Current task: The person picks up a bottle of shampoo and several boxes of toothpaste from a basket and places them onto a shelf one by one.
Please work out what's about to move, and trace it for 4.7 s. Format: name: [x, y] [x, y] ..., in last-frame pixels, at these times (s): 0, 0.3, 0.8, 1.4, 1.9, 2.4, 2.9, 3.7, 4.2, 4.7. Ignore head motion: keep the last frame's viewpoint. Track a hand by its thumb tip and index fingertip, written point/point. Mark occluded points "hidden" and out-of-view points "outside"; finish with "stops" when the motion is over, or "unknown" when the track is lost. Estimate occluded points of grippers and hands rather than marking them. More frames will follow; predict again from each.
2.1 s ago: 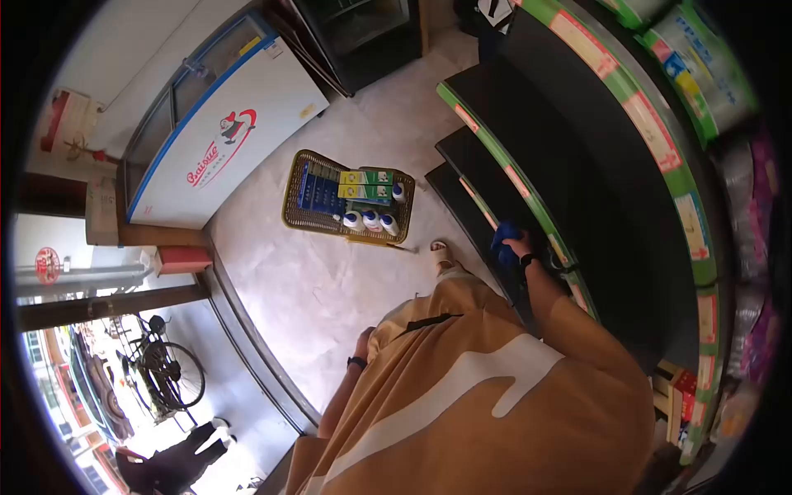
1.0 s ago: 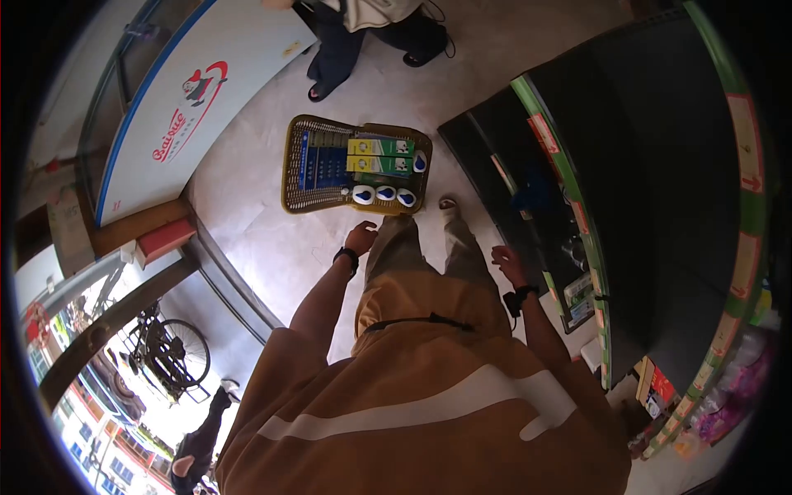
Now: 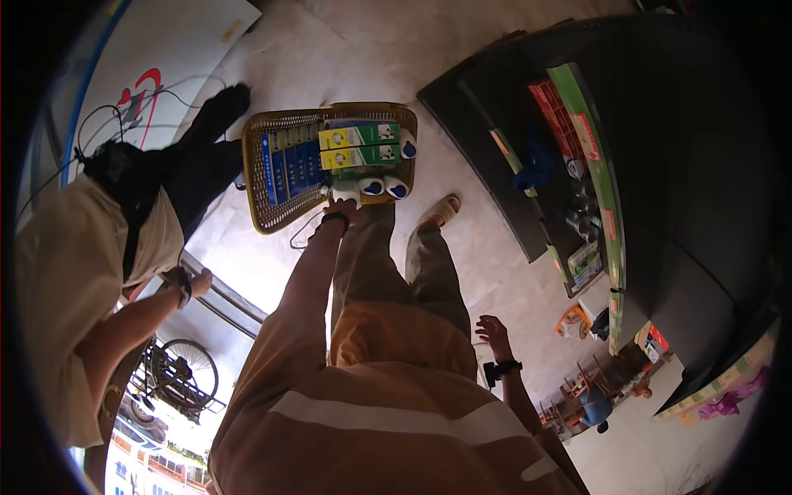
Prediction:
white shampoo bottle with green label: [345, 192] [349, 208] [348, 224] [438, 243] [646, 154] [673, 96] [685, 106] stops
left hand: [358, 215]/[352, 209] [357, 227]/[352, 228] [358, 251]/[350, 246] [496, 330]/[477, 326] [658, 348]/[677, 325] [496, 301]/[491, 286] [529, 292]/[524, 278] [502, 283]/[496, 268] [505, 264]/[499, 253] [486, 258]/[481, 248]
right hand: [484, 321]/[481, 318] [486, 302]/[485, 296] [486, 267]/[485, 257] [454, 270]/[457, 223] [653, 213]/[679, 169] [670, 114]/[683, 95] [686, 122]/[704, 118] [683, 128]/[698, 131] [683, 119]/[705, 120] [671, 138]/[696, 138]

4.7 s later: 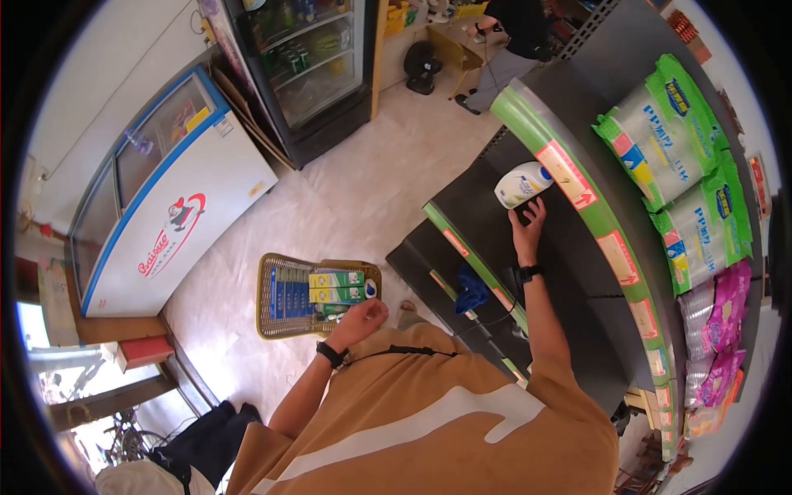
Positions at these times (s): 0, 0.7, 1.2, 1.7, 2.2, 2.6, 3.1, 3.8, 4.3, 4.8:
white shampoo bottle with bright pink label: [344, 315] [344, 315] [343, 314] [340, 313] [344, 329] [346, 320] [377, 300] [438, 286] [497, 267] [550, 224]
left hand: [387, 315]/[385, 312] [342, 343]/[340, 342] [353, 328]/[354, 325] [349, 324]/[352, 315] [343, 334]/[342, 330] [334, 323]/[332, 315] [372, 280]/[372, 261] [424, 307]/[424, 289] [431, 294]/[431, 277] [413, 305]/[413, 299]
right hand: [510, 212]/[536, 199] [428, 333]/[427, 329] [455, 361]/[455, 359] [459, 364]/[459, 363] [444, 361]/[444, 358] [396, 326]/[394, 316] [385, 328]/[381, 302] [433, 309]/[424, 295] [482, 285]/[493, 266] [537, 232]/[546, 223]

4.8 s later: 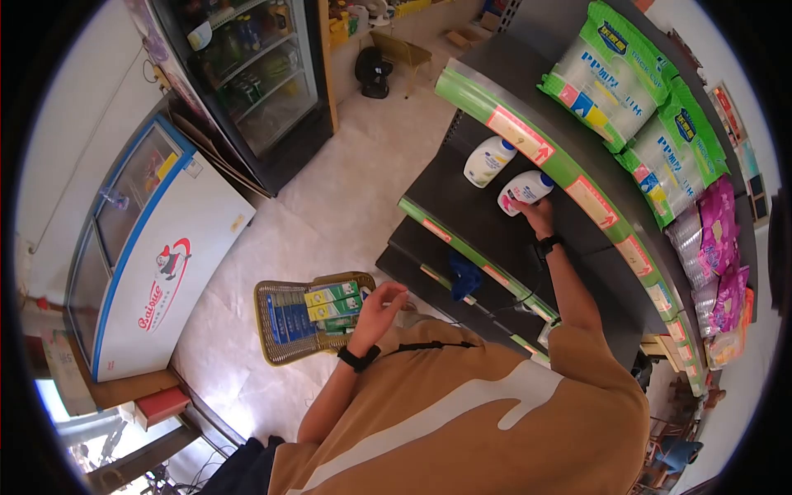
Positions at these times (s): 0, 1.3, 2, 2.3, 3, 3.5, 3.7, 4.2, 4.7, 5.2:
white shampoo bottle with yellow label: [365, 329] [365, 329] [365, 329] [365, 329] [365, 329] [365, 329] [365, 329] [364, 328] [366, 331] [342, 345]
left hand: [406, 296]/[405, 291] [386, 313]/[386, 309] [393, 309]/[395, 305] [400, 305]/[401, 302] [408, 311]/[410, 307] [365, 335]/[369, 333] [349, 349]/[353, 348] [331, 389]/[334, 387] [326, 399]/[328, 396] [338, 354]/[326, 330]
right hand: [512, 203]/[519, 192] [515, 199]/[524, 191] [516, 196]/[523, 188] [519, 205]/[524, 201] [479, 241]/[481, 242] [399, 281]/[402, 279] [376, 300]/[378, 300] [367, 334]/[365, 324] [372, 337]/[367, 331] [359, 351]/[341, 340]

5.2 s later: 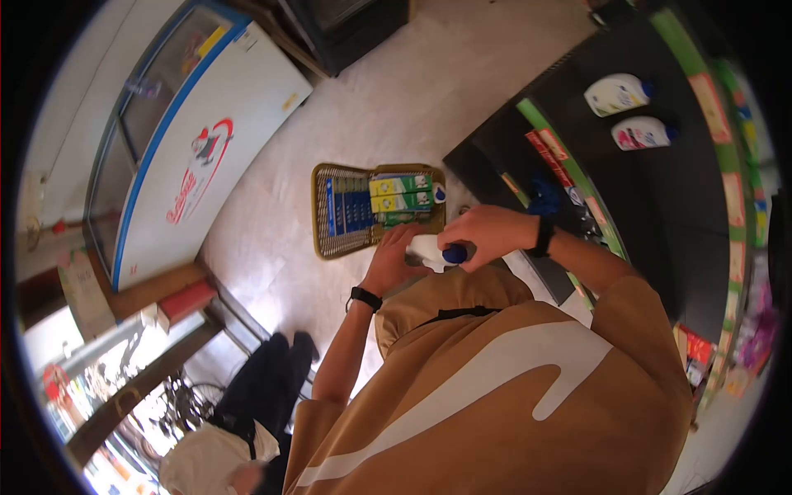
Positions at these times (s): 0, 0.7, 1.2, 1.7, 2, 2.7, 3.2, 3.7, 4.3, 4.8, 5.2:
white shampoo bottle with yellow label: [436, 251] [538, 217] [627, 212] [659, 176] [658, 170] [659, 170] stops
left hand: [430, 263]/[421, 231] [537, 217]/[531, 215] [568, 212]/[564, 221] [543, 216]/[543, 226] [525, 215]/[524, 224] [533, 218]/[532, 228] [529, 226]/[525, 227] [523, 226]/[521, 223] [525, 233]/[524, 231] [515, 234]/[512, 230] [520, 242]/[517, 238]
right hand: [469, 266]/[449, 248] [548, 229]/[540, 207] [617, 225]/[631, 204] [653, 180]/[664, 173] [651, 176]/[660, 171] [654, 176]/[660, 174] [654, 185]/[659, 187] [628, 187]/[628, 183] [613, 132]/[619, 125] [589, 98]/[604, 104] [595, 100]/[604, 101]

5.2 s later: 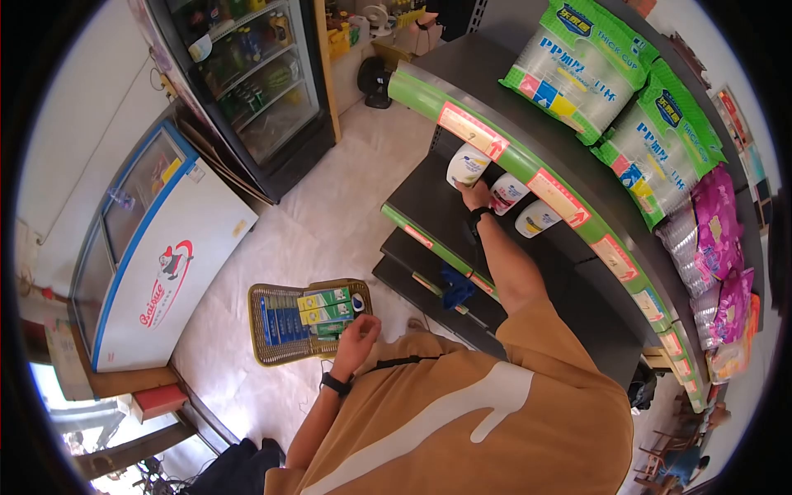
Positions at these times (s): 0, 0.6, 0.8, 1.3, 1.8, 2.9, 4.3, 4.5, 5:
left hand: [377, 327]/[377, 325] [374, 335]/[373, 332] [377, 333]/[376, 331] [381, 329]/[380, 326] [384, 326]/[384, 325] [395, 339]/[395, 336] [304, 397]/[305, 396] [298, 384]/[299, 384] [359, 334]/[358, 310]
right hand: [455, 181]/[469, 177] [489, 203]/[507, 206] [489, 196]/[507, 198] [486, 202]/[499, 199] [529, 229]/[543, 231] [525, 231]/[542, 232] [355, 311]/[362, 303] [366, 312]/[370, 304] [392, 330]/[385, 318]

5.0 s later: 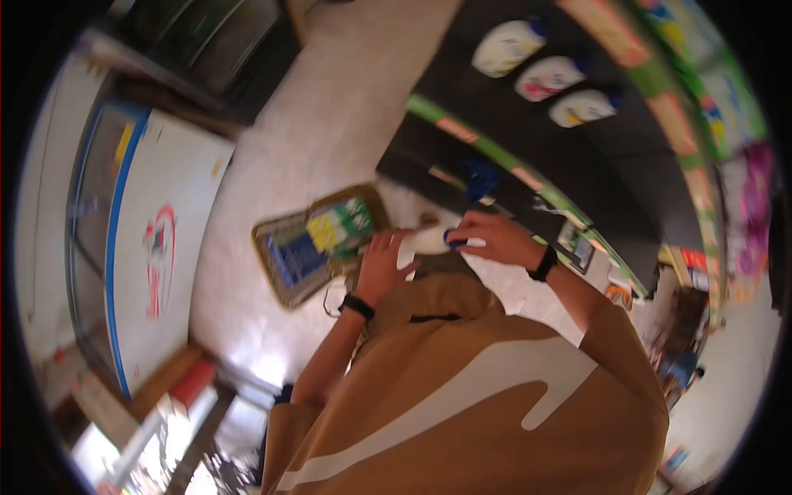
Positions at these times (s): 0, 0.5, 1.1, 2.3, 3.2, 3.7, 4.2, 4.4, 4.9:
white shampoo bottle with pale pink label: [432, 240] [546, 240] [626, 185] hidden hidden hidden hidden hidden [611, 141]
left hand: [415, 259]/[410, 232] [551, 267]/[548, 236] [548, 239]/[545, 231] [534, 243]/[532, 240] [526, 251]/[524, 247] [523, 254]/[521, 250] [522, 257]/[520, 252] [521, 260]/[520, 256] [509, 261]/[506, 257]
right hand: [463, 251]/[453, 238] [554, 256]/[556, 229] [620, 186]/[626, 173] [600, 157]/[604, 152] [593, 152]/[598, 145] [592, 153]/[595, 143] [597, 152]/[600, 144] [596, 150]/[602, 144] [605, 156]/[609, 151]

